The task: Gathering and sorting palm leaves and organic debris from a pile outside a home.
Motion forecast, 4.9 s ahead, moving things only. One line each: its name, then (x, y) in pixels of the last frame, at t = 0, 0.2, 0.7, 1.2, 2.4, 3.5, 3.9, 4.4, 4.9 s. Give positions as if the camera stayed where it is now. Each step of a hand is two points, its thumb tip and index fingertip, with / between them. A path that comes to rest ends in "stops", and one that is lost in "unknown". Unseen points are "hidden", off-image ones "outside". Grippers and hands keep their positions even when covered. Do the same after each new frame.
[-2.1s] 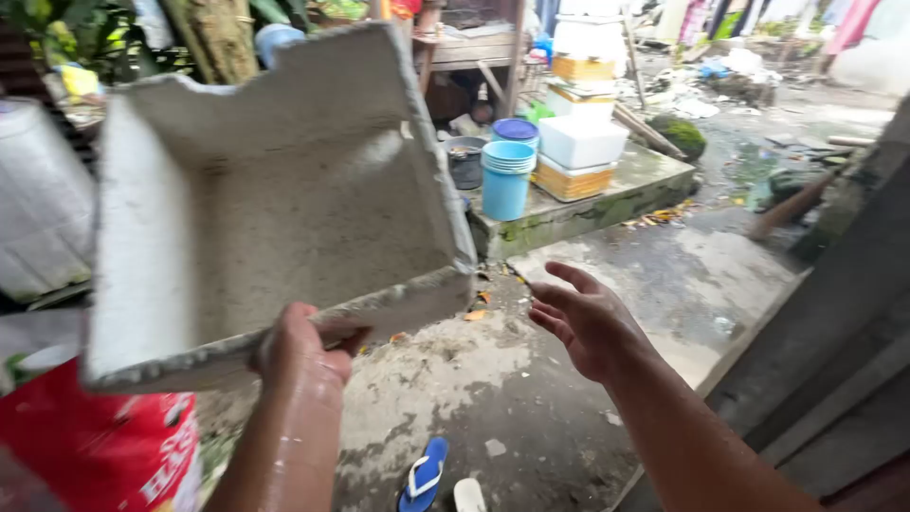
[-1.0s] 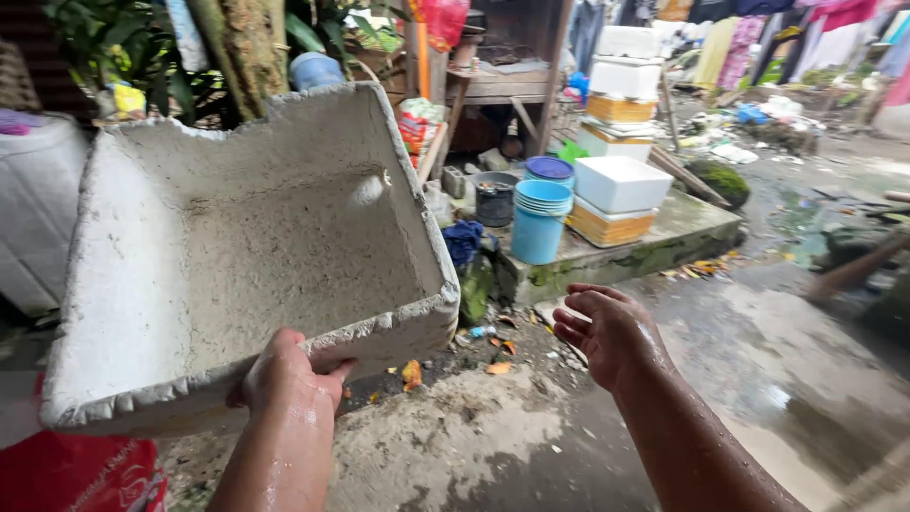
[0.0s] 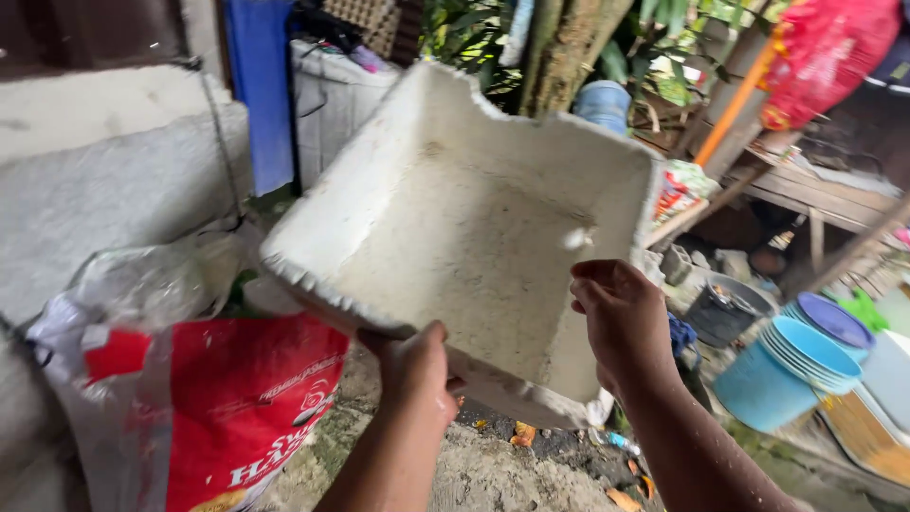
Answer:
worn white styrofoam box with chipped rim: (469, 245) (490, 240) (478, 216) (635, 229) outside outside outside outside outside
left hand: (438, 326)/(401, 326) (448, 324)/(372, 309) (449, 310)/(369, 307) (586, 299)/(497, 302) outside outside outside outside outside
right hand: (578, 284)/(573, 272) (532, 298)/(524, 294) (519, 360)/(518, 357) (654, 379)/(665, 356) outside outside outside outside outside

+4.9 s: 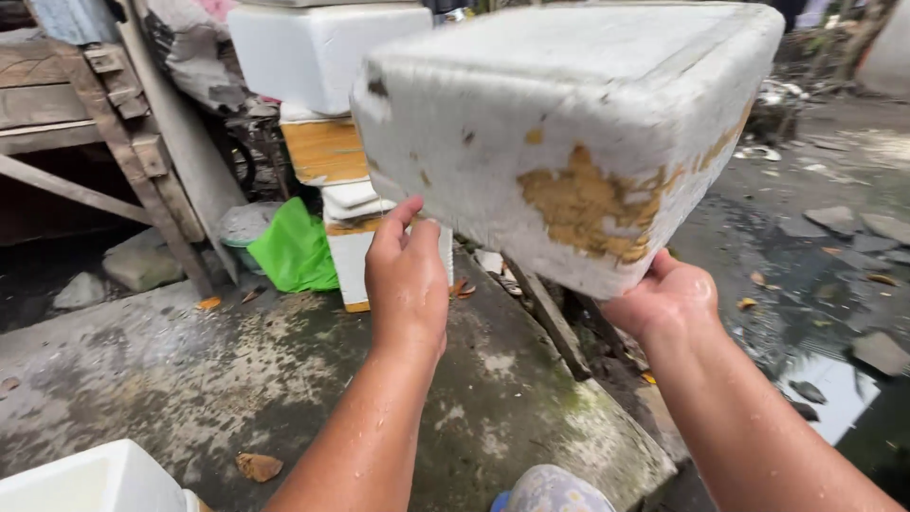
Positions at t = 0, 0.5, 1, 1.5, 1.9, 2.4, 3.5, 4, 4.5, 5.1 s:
worn white styrofoam box with chipped rim: (569, 135) outside outside outside outside outside hidden hidden hidden hidden
left hand: (428, 224)/(421, 202) outside outside outside outside outside outside unknown
right hand: (646, 250)/(618, 217) (556, 59)/(532, 35) outside outside outside outside outside unknown

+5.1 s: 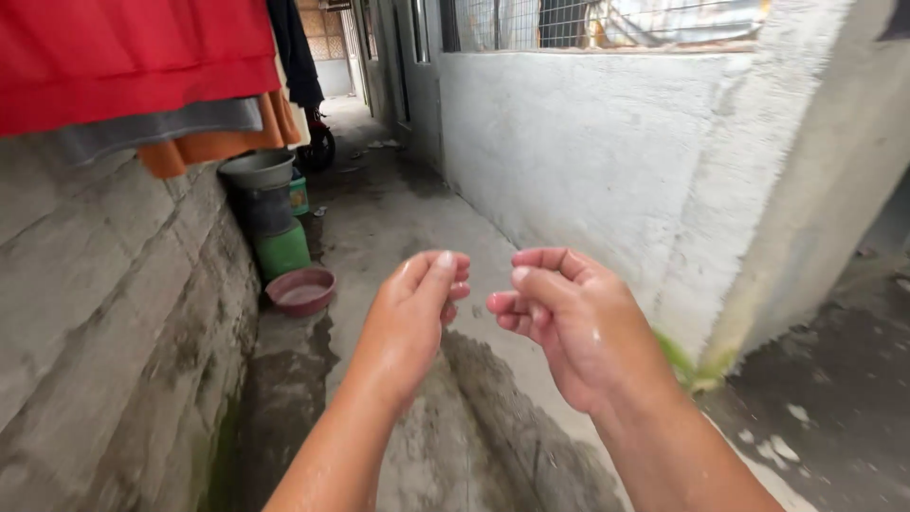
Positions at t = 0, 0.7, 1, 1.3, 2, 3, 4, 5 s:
left hand: (445, 258)/(468, 267) (376, 135)/(383, 142) (453, 104)/(469, 109) (473, 101)/(495, 105) (432, 78)/(454, 79) (360, 72)/(366, 73) (354, 68)/(357, 69) (350, 64)/(350, 66)
right hand: (520, 273)/(517, 262) (418, 102)/(403, 116) (473, 73)/(460, 77) (489, 73)/(480, 74) (431, 53)/(425, 57) (378, 72)/(376, 74) (368, 67)/(366, 70) (355, 62)/(353, 65)

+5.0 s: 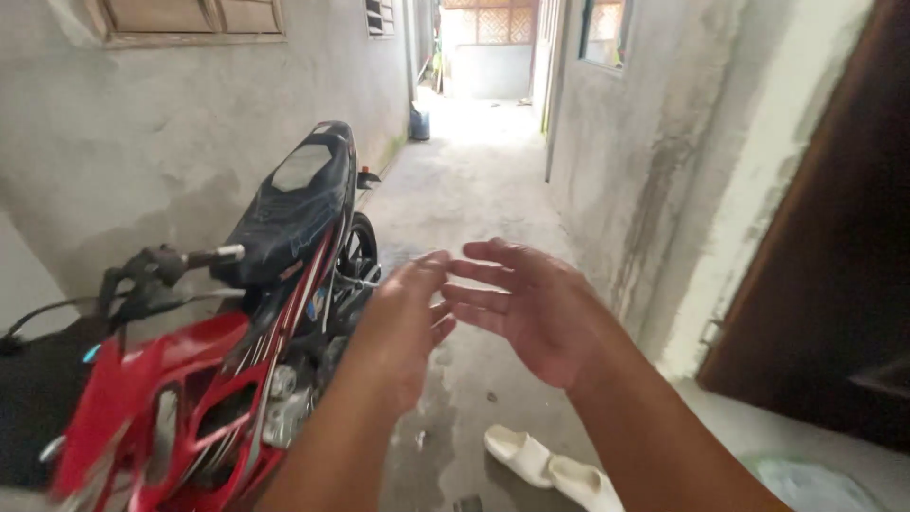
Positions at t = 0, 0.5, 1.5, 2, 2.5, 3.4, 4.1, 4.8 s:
left hand: (431, 261)/(447, 256) (442, 134)/(458, 140) (434, 85)/(441, 87) (469, 75)/(476, 77) (464, 64)/(470, 66) (472, 54)/(478, 56) (471, 50)/(476, 51) (450, 51)/(454, 52)
right hand: (504, 247)/(471, 255) (480, 122)/(465, 134) (455, 76)/(445, 81) (488, 74)/(481, 76) (478, 65)/(472, 66) (484, 54)/(479, 55) (482, 52)/(478, 53) (459, 50)/(455, 51)

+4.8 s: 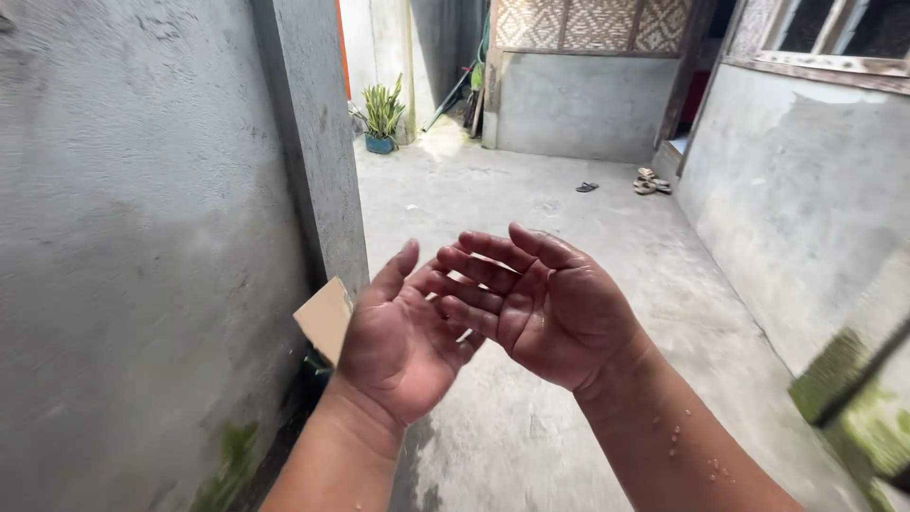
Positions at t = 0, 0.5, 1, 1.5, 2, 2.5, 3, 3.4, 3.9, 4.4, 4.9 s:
left hand: (407, 245)/(454, 254) (508, 124)/(534, 129) (453, 88)/(468, 88) (414, 67)/(426, 68) (363, 62)/(371, 62) (293, 58)/(300, 57) (225, 54)/(232, 54) (146, 49)/(155, 50) (84, 40)/(98, 43) (16, 43)/(30, 42) outside
right hand: (517, 233)/(462, 246) (551, 129)/(528, 128) (477, 89)/(464, 88) (431, 69)/(421, 69) (376, 65)/(370, 65) (306, 54)/(300, 55) (238, 52)/(231, 52) (159, 47)/(151, 48) (107, 38)/(93, 38) (38, 34)/(21, 31) outside

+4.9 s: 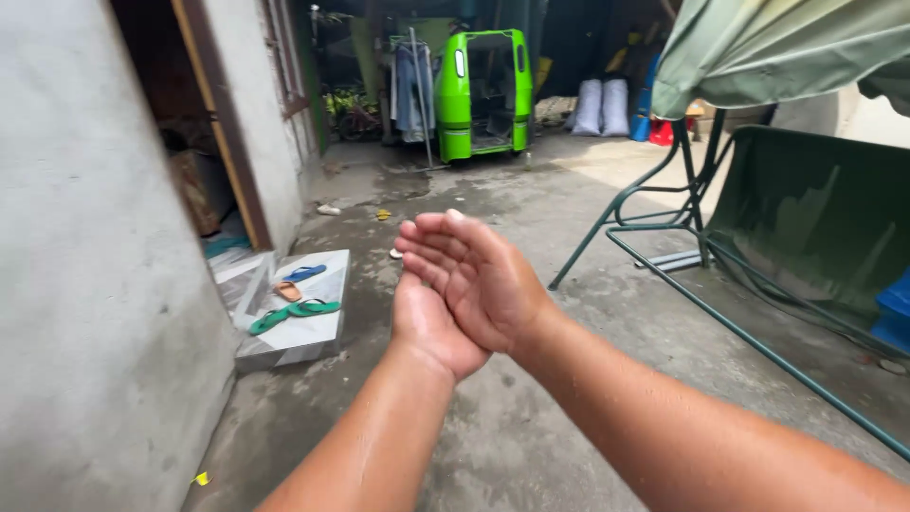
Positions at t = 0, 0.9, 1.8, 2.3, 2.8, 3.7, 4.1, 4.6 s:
left hand: (420, 245)/(473, 233) (449, 112)/(466, 114) (497, 83)/(512, 83) (555, 76)/(569, 79) (605, 70)/(618, 72) (697, 64)/(708, 68) (722, 53)/(734, 56) (784, 51)/(785, 55)
right hand: (465, 204)/(430, 212) (441, 124)/(434, 115) (488, 93)/(487, 82) (542, 81)/(551, 70) (590, 76)/(599, 66) (684, 67)/(696, 62) (716, 57)/(724, 55) (770, 54)/(779, 53)

